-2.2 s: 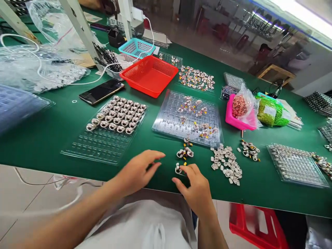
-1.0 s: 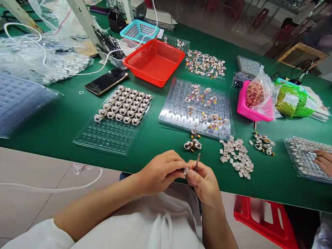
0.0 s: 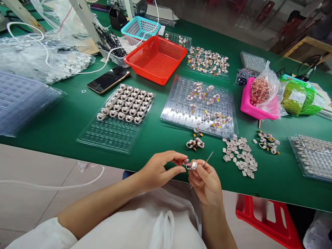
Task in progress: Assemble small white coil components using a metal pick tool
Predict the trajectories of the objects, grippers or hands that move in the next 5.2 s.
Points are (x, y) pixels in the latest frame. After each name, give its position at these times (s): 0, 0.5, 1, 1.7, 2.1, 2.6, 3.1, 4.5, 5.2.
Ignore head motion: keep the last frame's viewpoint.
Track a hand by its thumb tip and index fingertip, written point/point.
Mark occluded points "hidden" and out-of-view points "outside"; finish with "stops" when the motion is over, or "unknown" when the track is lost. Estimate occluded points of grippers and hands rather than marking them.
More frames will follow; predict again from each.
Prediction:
small white coil component: (191, 165) (188, 164) (194, 161) (191, 165) (188, 165) (190, 172) (185, 167) (187, 170) (187, 172)
metal tweezers (pick tool): (203, 166) (200, 166) (198, 170) (196, 173) (197, 173) (198, 176) (197, 172) (202, 170) (201, 171)
left hand: (184, 169)/(187, 159) (178, 161)/(182, 160) (182, 163)/(188, 154) (184, 164)/(188, 165) (177, 165)/(180, 167) (187, 169)/(188, 171) (188, 166)/(188, 165) (186, 172)/(187, 168) (183, 166)/(190, 163)
right hand: (198, 165)/(193, 167) (194, 164)/(190, 167) (199, 160)/(193, 165) (198, 161)/(189, 167) (195, 163)/(187, 168) (184, 177)/(185, 168) (189, 169)/(184, 170) (193, 169)/(189, 174) (193, 170)/(190, 177)

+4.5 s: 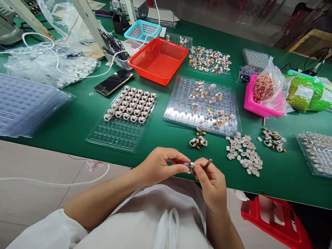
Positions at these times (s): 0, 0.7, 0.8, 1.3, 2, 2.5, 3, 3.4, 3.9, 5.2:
metal tweezers (pick tool): (205, 167) (204, 168) (205, 169) (208, 171) (203, 174) (203, 172) (203, 167) (202, 167) (202, 177) (201, 178)
left hand: (189, 169)/(191, 165) (187, 163)/(194, 160) (187, 164)/(194, 160) (189, 164)/(193, 162) (188, 162)/(194, 159) (189, 162)/(195, 161) (189, 163)/(190, 159) (185, 161)/(197, 163) (185, 164)/(195, 163) (188, 162)/(194, 159)

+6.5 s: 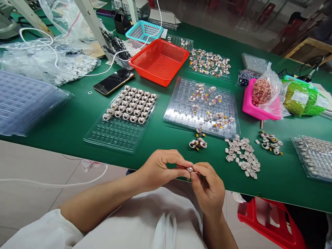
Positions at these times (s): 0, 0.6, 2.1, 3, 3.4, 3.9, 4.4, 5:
small white coil component: (190, 169) (192, 168) (188, 171) (193, 168) (192, 168) (189, 172) (184, 180) (184, 179)
metal tweezers (pick tool): (203, 181) (204, 180) hidden (205, 169) (204, 170) (204, 180) hidden hidden
left hand: (190, 175)/(195, 167) (191, 169)/(195, 167) (189, 172)/(192, 168) (191, 169)/(197, 167) (189, 169)/(196, 166) (188, 173)/(192, 169) (186, 186)/(185, 174) (184, 181)/(189, 178)
right hand: (193, 173)/(190, 169) (194, 173)/(193, 169) (193, 175)/(187, 169) (195, 170)/(193, 168) (193, 171)/(193, 167) (193, 175)/(189, 171) (187, 180)/(183, 180) (192, 179)/(183, 174)

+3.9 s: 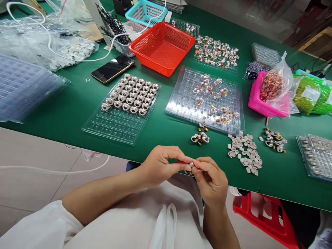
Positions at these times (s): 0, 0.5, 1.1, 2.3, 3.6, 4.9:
small white coil component: (191, 166) (186, 174) (186, 173) (192, 164) stops
metal tweezers (pick tool): (205, 175) hidden hidden hidden (205, 165) (206, 174)
left hand: (190, 167)/(194, 164) (187, 180)/(186, 168) (186, 176)/(190, 173) (187, 160)/(201, 159) (195, 162)/(195, 158) (198, 167)/(195, 160)
right hand: (194, 169)/(191, 166) (189, 174)/(184, 174) (194, 174)/(186, 168) (194, 165)/(191, 164) (195, 165)/(194, 167) (194, 167)/(191, 167)

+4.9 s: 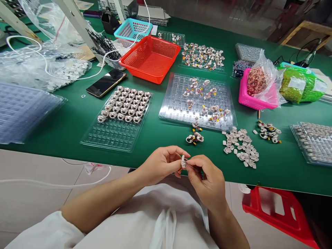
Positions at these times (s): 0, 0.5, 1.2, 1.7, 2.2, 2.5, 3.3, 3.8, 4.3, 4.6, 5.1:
metal tweezers (pick tool): (200, 172) (201, 172) (196, 164) (194, 157) (192, 155) (191, 156) (193, 156) (194, 157) (190, 153) (190, 154) hidden
left hand: (191, 166)/(189, 159) (192, 165)/(185, 159) (190, 161)/(190, 156) (183, 162)/(187, 161) (181, 160)/(185, 161) (181, 161)/(185, 161) (183, 162)/(184, 159) (182, 163)/(183, 161) (180, 162)/(183, 162) (181, 162)/(183, 161) (181, 162)/(182, 158)
right hand: (188, 166)/(185, 166) (188, 167)/(183, 166) (189, 162)/(188, 164) (188, 159)/(187, 162) (186, 159)/(184, 162) (186, 159)/(184, 163) (189, 166)/(182, 163) (186, 160)/(184, 162) (183, 159)/(185, 163) (184, 159)/(185, 164) (188, 166)/(181, 165)

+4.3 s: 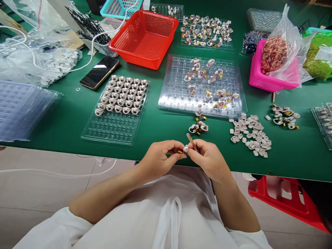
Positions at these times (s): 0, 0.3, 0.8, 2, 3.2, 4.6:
metal tweezers (pick tool): (193, 144) (194, 145) hidden (200, 159) (204, 156) (221, 167)
left hand: (183, 154)/(187, 154) (184, 153)/(186, 153) (184, 153)/(185, 150) (185, 155)/(185, 150) (190, 154)/(191, 152) (189, 148)/(187, 144)
right hand: (186, 151)/(188, 154) (187, 150)/(188, 156) (192, 157)/(184, 157) (189, 155)/(185, 155) (210, 158)/(199, 152) (206, 163)/(207, 156)

